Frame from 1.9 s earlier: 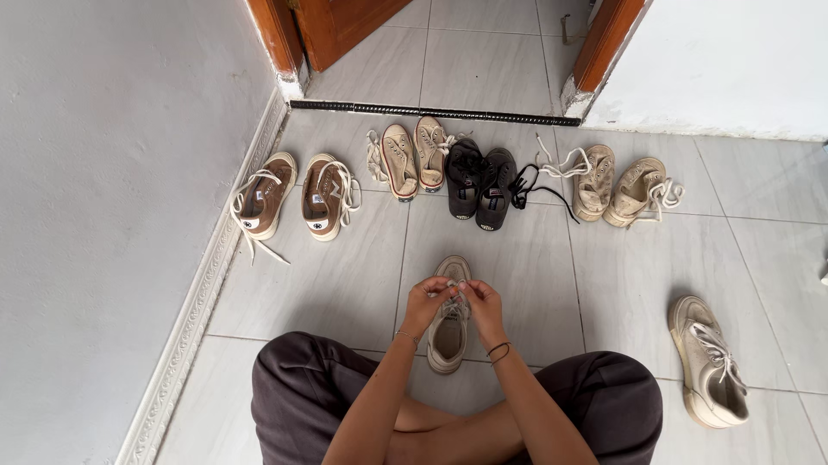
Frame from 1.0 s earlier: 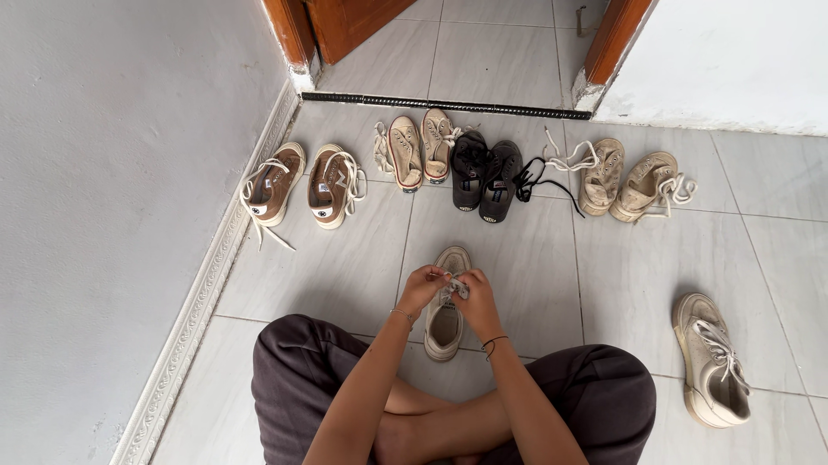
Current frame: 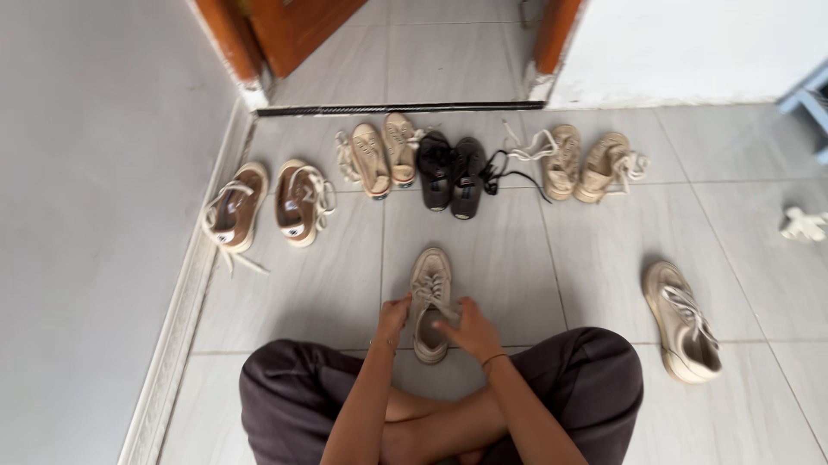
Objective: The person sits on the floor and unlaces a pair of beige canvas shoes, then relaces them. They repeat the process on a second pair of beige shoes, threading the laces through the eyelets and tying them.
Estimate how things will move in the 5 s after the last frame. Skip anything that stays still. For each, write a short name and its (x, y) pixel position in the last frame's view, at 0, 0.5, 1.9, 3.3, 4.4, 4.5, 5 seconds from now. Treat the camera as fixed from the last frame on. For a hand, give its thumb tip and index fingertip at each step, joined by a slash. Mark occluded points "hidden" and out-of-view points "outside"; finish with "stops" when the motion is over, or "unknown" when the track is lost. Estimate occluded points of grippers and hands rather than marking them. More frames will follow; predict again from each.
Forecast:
cream laced sneaker: (431, 305) (570, 250) (702, 316) stops
beige canvas shoe: (602, 167) (602, 167) (602, 167) (594, 181) (456, 269) (437, 280) (417, 309)
beige canvas shoe: (561, 163) (561, 163) (561, 163) (558, 169) (345, 251) (340, 257) (330, 273)
white shoelace: (630, 167) (630, 167) (630, 167) (630, 167) (562, 241) (548, 251) (520, 270)
white shoelace: (529, 149) (529, 149) (529, 149) (529, 149) (319, 242) (310, 249) (298, 273)
left hand: (412, 293)/(412, 306) (423, 280)/(423, 288) (471, 234)/(470, 232) (561, 207)/(554, 183) (355, 301)/(335, 276) (347, 306)/(326, 277) (408, 342)/(396, 309)
right hand: (441, 319)/(460, 303) (605, 254)/(598, 240) (583, 219)/(593, 197) (568, 210)/(581, 210) (433, 318)/(456, 322) (422, 334)/(444, 328) (475, 293)/(472, 273)

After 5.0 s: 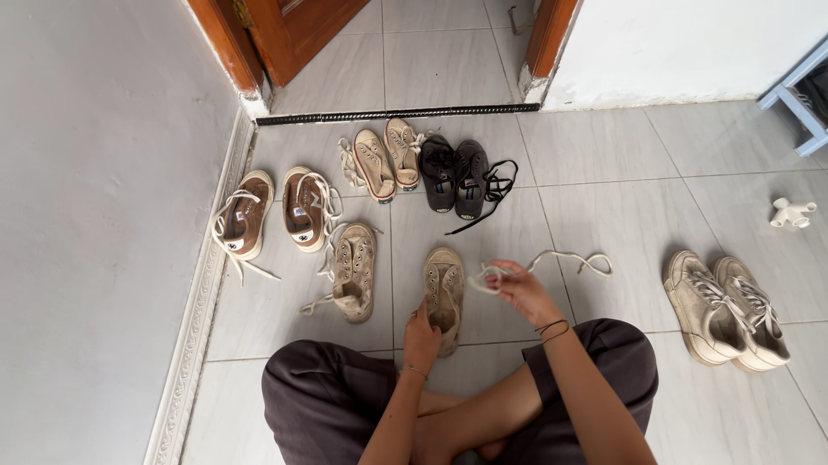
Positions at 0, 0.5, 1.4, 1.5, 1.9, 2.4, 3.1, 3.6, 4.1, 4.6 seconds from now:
beige canvas shoe: (444, 298) (451, 306) (445, 315) (444, 316) (446, 317) (447, 315) (448, 316) (445, 317) (446, 317) (444, 324)
left hand: (435, 330)/(422, 300) (462, 291)/(446, 278) (454, 294)/(447, 298) (453, 295)/(446, 298) (455, 295)/(449, 298) (456, 295)/(452, 299) (446, 288)/(449, 288) (449, 291)/(451, 286) (449, 293)/(448, 286) (435, 292)/(433, 285)
right hand: (496, 284)/(491, 265) (492, 309)/(510, 290) (509, 353)/(499, 339) (506, 352)/(498, 339) (486, 289)/(487, 289) (467, 287)/(467, 285) (462, 294)/(462, 289) (463, 291)/(461, 287) (455, 310)/(463, 314) (461, 309)/(466, 322)

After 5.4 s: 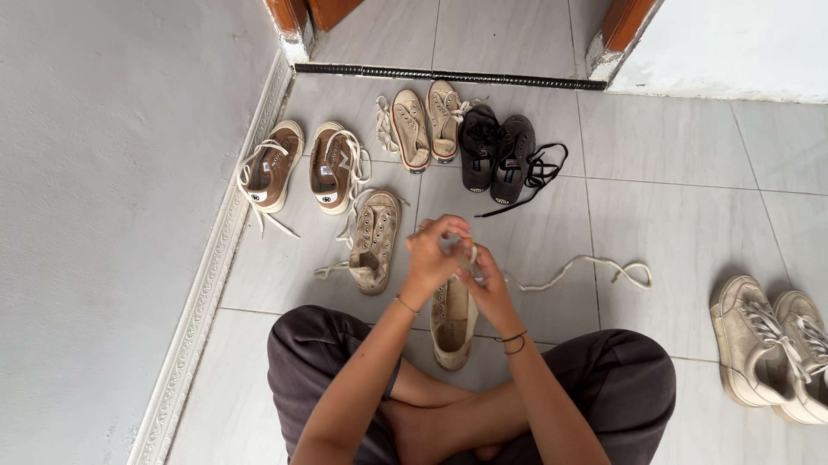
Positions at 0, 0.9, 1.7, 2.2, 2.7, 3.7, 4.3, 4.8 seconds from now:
left hand: (465, 242)/(465, 229) (440, 277)/(436, 268) (456, 281)/(446, 265) (449, 284)/(436, 272) (447, 281)/(435, 267) (437, 268)/(429, 266) (481, 294)/(468, 292) (462, 277)/(463, 272)
right hand: (461, 268)/(466, 251) (455, 272)/(454, 269) (491, 239)/(488, 238) (461, 266)/(462, 264) (467, 262)/(460, 250) (477, 281)/(477, 279) (479, 278)/(481, 277) (473, 286)/(482, 283)

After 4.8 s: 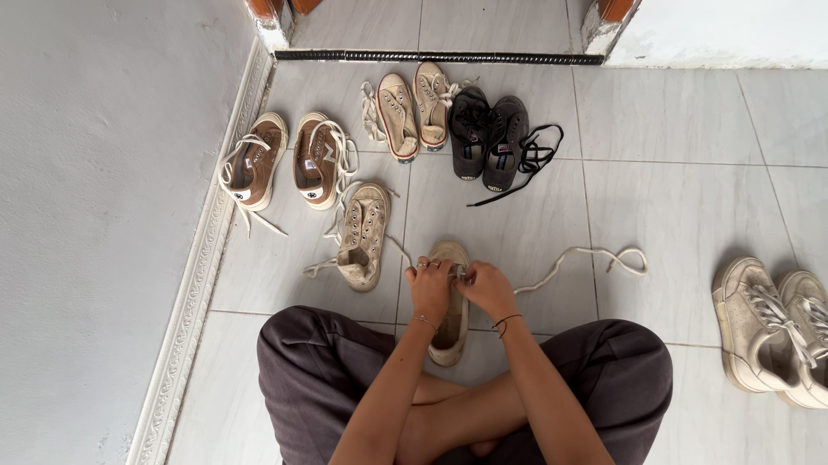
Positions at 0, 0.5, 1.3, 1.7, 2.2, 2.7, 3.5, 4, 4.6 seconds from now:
beige canvas shoe: (449, 304) (455, 297) (462, 296) (464, 295) (467, 296) (469, 302) (462, 280) (463, 296) (465, 297)
white shoelace: (550, 273) (431, 264) (249, 243) (387, 269) (399, 271) (517, 223) (499, 245) (602, 248) (582, 297)
left hand: (449, 274)/(450, 269) (331, 254)/(337, 253) (12, 228)/(15, 225) (445, 266)/(448, 246) (466, 268)/(468, 257) (552, 218)/(566, 199) (572, 324)/(600, 315) (451, 285)/(433, 258) (455, 278)/(452, 257)
right hand: (461, 282)/(470, 279) (478, 276)/(483, 279) (486, 276)/(492, 280) (482, 276)/(489, 275) (481, 277)/(488, 273) (468, 263)/(478, 233) (571, 250)/(546, 251) (709, 261)/(703, 252) (648, 267)/(654, 262)

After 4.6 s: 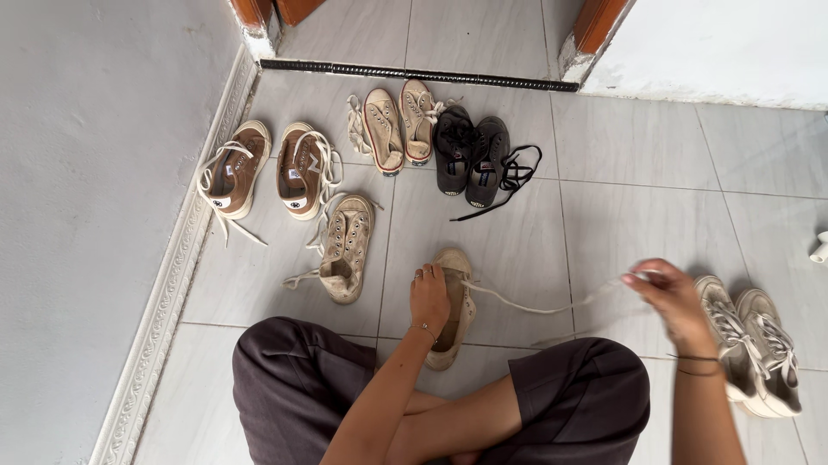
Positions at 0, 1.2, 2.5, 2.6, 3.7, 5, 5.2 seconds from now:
beige canvas shoe: (449, 309) (444, 309) (446, 306) (446, 305) (449, 308) (426, 316) (429, 315)
white shoelace: (563, 309) (518, 310) (525, 281) (526, 281) (460, 272) (387, 318) (391, 311)
left hand: (438, 289)/(436, 268) (425, 278)/(426, 273) (425, 277)/(426, 273) (425, 277)/(427, 272) (323, 222)/(319, 222) (422, 309)/(392, 292) (412, 311)/(390, 288)
right hand: (625, 279)/(630, 275) (519, 281)/(518, 285) (442, 282)/(440, 280) (444, 281)/(441, 280) (471, 313)/(475, 314) (435, 283)/(436, 280) (458, 273)/(461, 273)

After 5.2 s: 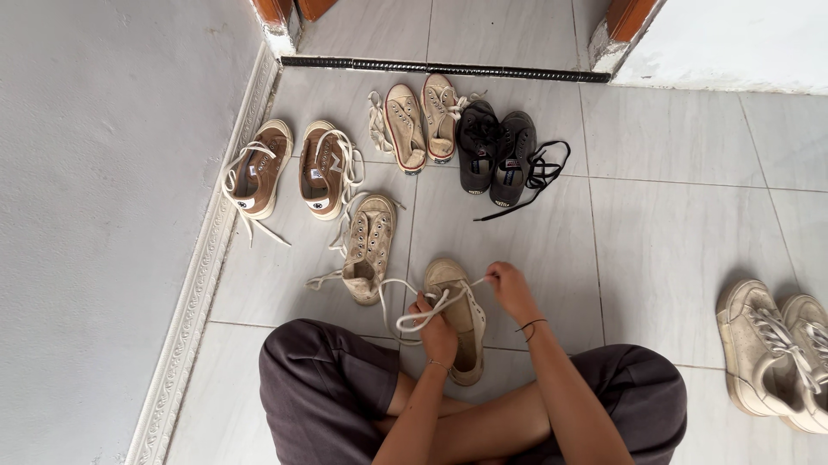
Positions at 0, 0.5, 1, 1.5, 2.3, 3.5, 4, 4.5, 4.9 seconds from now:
beige canvas shoe: (457, 320) (456, 321) (478, 334) (478, 334) (478, 334) (478, 334) (478, 334) (478, 334) (476, 317)
white shoelace: (418, 314) (579, 257) (614, 279) (559, 284) (557, 281) (478, 293) (577, 301) (580, 301) (572, 315)
left hand: (439, 315)/(417, 290) (442, 318)/(418, 292) (423, 249)/(422, 200) (539, 132)/(559, 88) (453, 170)/(468, 111) (463, 281)/(451, 278) (553, 184)/(612, 114) (517, 262)/(525, 242) (504, 355)/(506, 354)
right hand: (486, 277)/(490, 277) (811, 220)/(802, 215) (817, 198)/(805, 201) (648, 183)/(642, 171) (652, 165)/(666, 160) (501, 296)/(510, 307) (673, 192)/(651, 187) (687, 201)/(674, 190) (663, 216)/(650, 207)

